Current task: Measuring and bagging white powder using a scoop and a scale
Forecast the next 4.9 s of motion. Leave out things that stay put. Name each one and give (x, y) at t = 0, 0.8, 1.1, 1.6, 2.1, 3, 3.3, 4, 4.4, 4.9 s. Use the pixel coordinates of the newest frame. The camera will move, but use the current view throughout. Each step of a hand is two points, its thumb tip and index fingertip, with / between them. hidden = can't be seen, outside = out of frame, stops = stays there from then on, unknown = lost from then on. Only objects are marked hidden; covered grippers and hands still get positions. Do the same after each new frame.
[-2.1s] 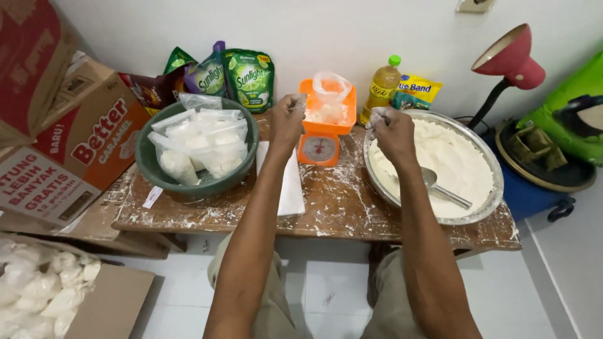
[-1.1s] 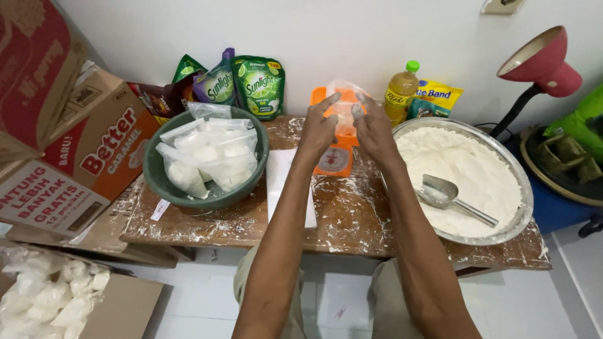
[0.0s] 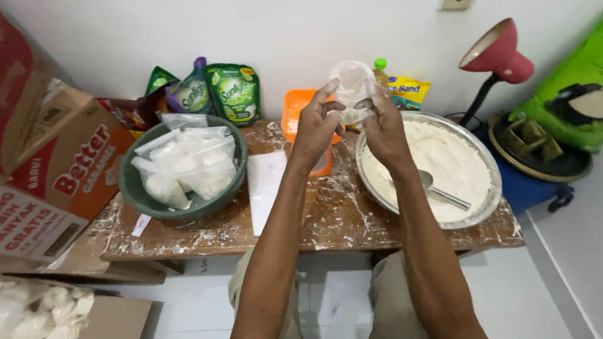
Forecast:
clear plastic bag of white powder: (351, 92) (418, 153) (425, 160) (420, 153) (414, 149) (417, 165) (418, 168) (417, 183) (421, 186) (418, 180)
metal scoop: (434, 187) (434, 187) (434, 187) (426, 183) (424, 175) (466, 169) (487, 167) (460, 172) (454, 169) (472, 168)
left hand: (333, 119)/(335, 79) (416, 135)/(403, 131) (418, 138)/(418, 140) (413, 135)/(418, 136) (401, 128)/(406, 128) (410, 139)/(414, 141) (417, 144)/(413, 147) (427, 156)/(427, 156) (426, 156)/(427, 157) (425, 152)/(424, 153)
right hand: (372, 118)/(370, 81) (436, 145)/(430, 145) (441, 165)/(434, 156) (444, 189)/(445, 187) (436, 186)/(434, 185) (483, 185)/(484, 184) (507, 187)/(509, 182) (490, 185)/(488, 186) (486, 175)/(482, 178) (512, 180)/(507, 182)

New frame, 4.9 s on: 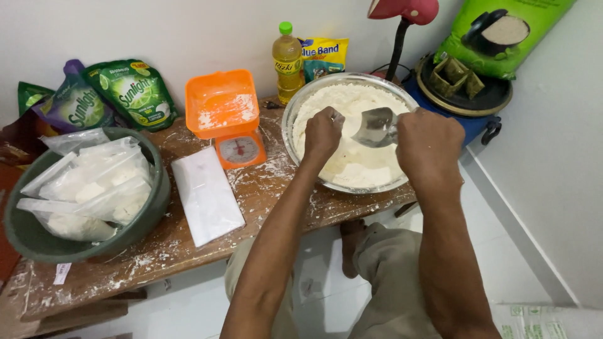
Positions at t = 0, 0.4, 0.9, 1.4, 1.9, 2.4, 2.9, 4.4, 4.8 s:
clear plastic bag of white powder: (341, 151) (334, 137) (339, 133) (345, 132) (343, 126) (335, 104) (291, 85) (200, 93) (200, 97)
metal scoop: (381, 129) (376, 140) (357, 154) (352, 154) stops
left hand: (340, 119)/(341, 121) (331, 107)/(332, 109) (334, 110)/(339, 108) (341, 113)/(346, 108) (333, 109)/(326, 104) (312, 89)/(314, 79) (262, 74)/(275, 63) (171, 88)/(169, 78) (163, 108)/(160, 97)
right hand: (418, 133)/(414, 136) (404, 145)/(401, 144) (384, 151)/(382, 147) (365, 129)/(362, 128) (358, 114)/(359, 111) (353, 87)/(353, 88) (309, 63)/(308, 65) (225, 80)/(227, 77) (233, 105)/(229, 101)

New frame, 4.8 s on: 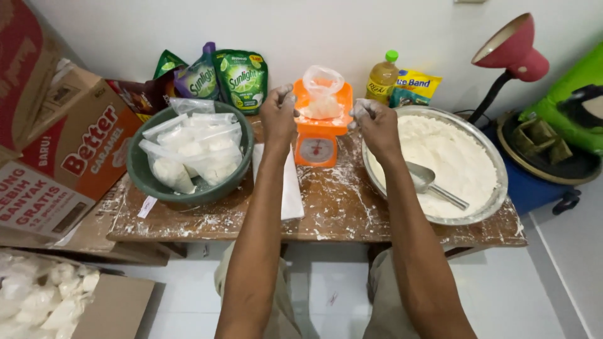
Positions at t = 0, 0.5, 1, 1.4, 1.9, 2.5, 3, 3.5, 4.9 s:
clear plastic bag of white powder: (322, 94) (322, 94) (322, 94) (325, 90) (329, 85) (368, 76) (405, 124) (422, 161) (411, 145)
left hand: (292, 96)/(291, 87) (282, 109)/(283, 101) (286, 97)/(286, 88) (313, 84)/(315, 67) (318, 85)/(317, 66) (354, 88)/(360, 61) (399, 108)/(389, 102) (426, 135)/(429, 139) (411, 118)/(411, 127)
right hand: (356, 109)/(352, 105) (371, 119)/(371, 111) (360, 105)/(361, 95) (339, 94)/(334, 73) (345, 108)/(345, 73) (381, 111)/(379, 68) (433, 131)/(422, 128) (444, 160)/(440, 148) (461, 195)/(459, 191)

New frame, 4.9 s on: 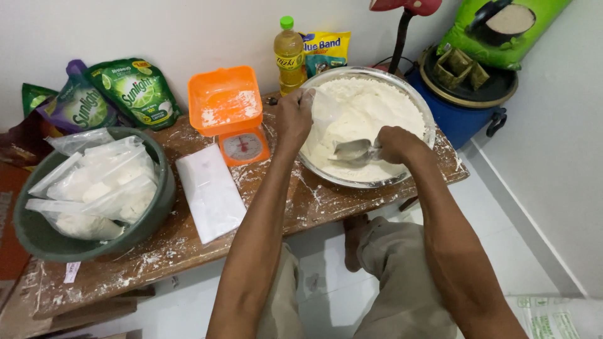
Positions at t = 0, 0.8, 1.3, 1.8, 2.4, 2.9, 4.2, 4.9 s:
clear plastic bag of white powder: (320, 118) (324, 113) (329, 116) (327, 116) (338, 126) (336, 132) (335, 141) (336, 148)
metal scoop: (358, 152) (344, 135) (359, 145) (341, 137) (379, 133) (377, 132) (367, 130) (354, 127)
left hand: (307, 91)/(313, 100) (311, 87)/(316, 89) (315, 89)/(321, 94) (313, 88)/(320, 94) (326, 98)/(331, 103) (329, 107)/(330, 114) (329, 116)/(329, 117) (331, 119)/(331, 118)
right hand: (384, 154)/(383, 150) (356, 138)/(355, 142) (384, 152)/(386, 151) (344, 143)/(347, 149) (406, 144)/(406, 142) (398, 146)/(401, 137) (397, 145)/(394, 136) (386, 123)/(385, 130)

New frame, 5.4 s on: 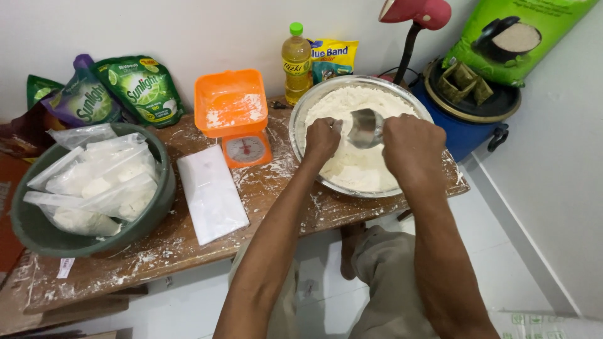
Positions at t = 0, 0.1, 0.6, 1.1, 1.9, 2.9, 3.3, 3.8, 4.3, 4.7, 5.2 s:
clear plastic bag of white powder: (339, 153) (340, 153) (343, 141) (347, 144) (348, 124) (236, 71) (229, 94) stops
metal scoop: (367, 129) (382, 123) (381, 148) (365, 164) stops
left hand: (335, 124)/(336, 125) (331, 123)/(334, 124) (338, 115)/(342, 120) (348, 117)/(352, 117) (339, 102)/(340, 107) (187, 40)/(198, 50) (191, 72)/(196, 84) (181, 85)/(172, 85) (181, 130)/(182, 124) (181, 137)/(184, 132) (175, 83)/(172, 87)
right hand: (397, 135)/(396, 138) (413, 133)/(412, 138) (413, 149)/(411, 151) (364, 143)/(363, 133) (373, 119)/(367, 121) (238, 59)/(240, 63) (231, 83)/(233, 92) (243, 97)/(247, 105) (262, 129)/(257, 125) (256, 131)/(253, 127) (234, 93)/(237, 101)

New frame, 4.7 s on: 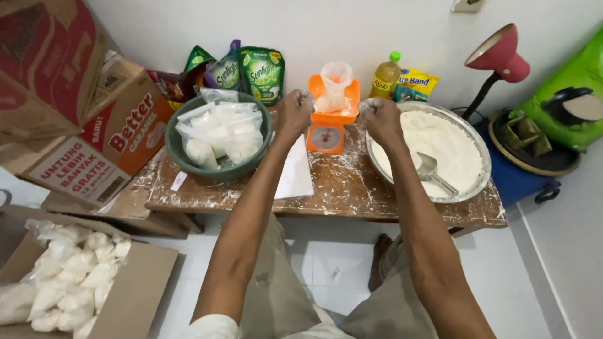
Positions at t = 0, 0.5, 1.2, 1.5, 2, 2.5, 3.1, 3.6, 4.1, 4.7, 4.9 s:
clear plastic bag of white powder: (334, 89) (334, 89) (334, 78) (343, 77) (368, 83) (394, 108) (400, 143) (398, 152) stops
metal scoop: (432, 173) (432, 173) (432, 173) (432, 173) (432, 173) (432, 173) (432, 173) (432, 161) (432, 164) (449, 156) (453, 154)
left hand: (310, 102)/(310, 100) (315, 65)/(308, 68) (324, 56)/(328, 61) (333, 56)/(336, 61) (367, 60)/(366, 68) (406, 90)/(394, 85) (411, 117)/(406, 125) (406, 129)/(399, 134) stops
right hand: (365, 111)/(361, 109) (353, 81)/(351, 88) (350, 70)/(346, 80) (362, 69)/(358, 80) (393, 75)/(384, 86) (423, 98)/(414, 105) (431, 129)/(424, 133) (447, 155)/(446, 156) (449, 174)/(447, 176) (468, 173)/(465, 175) (471, 172)/(468, 174)

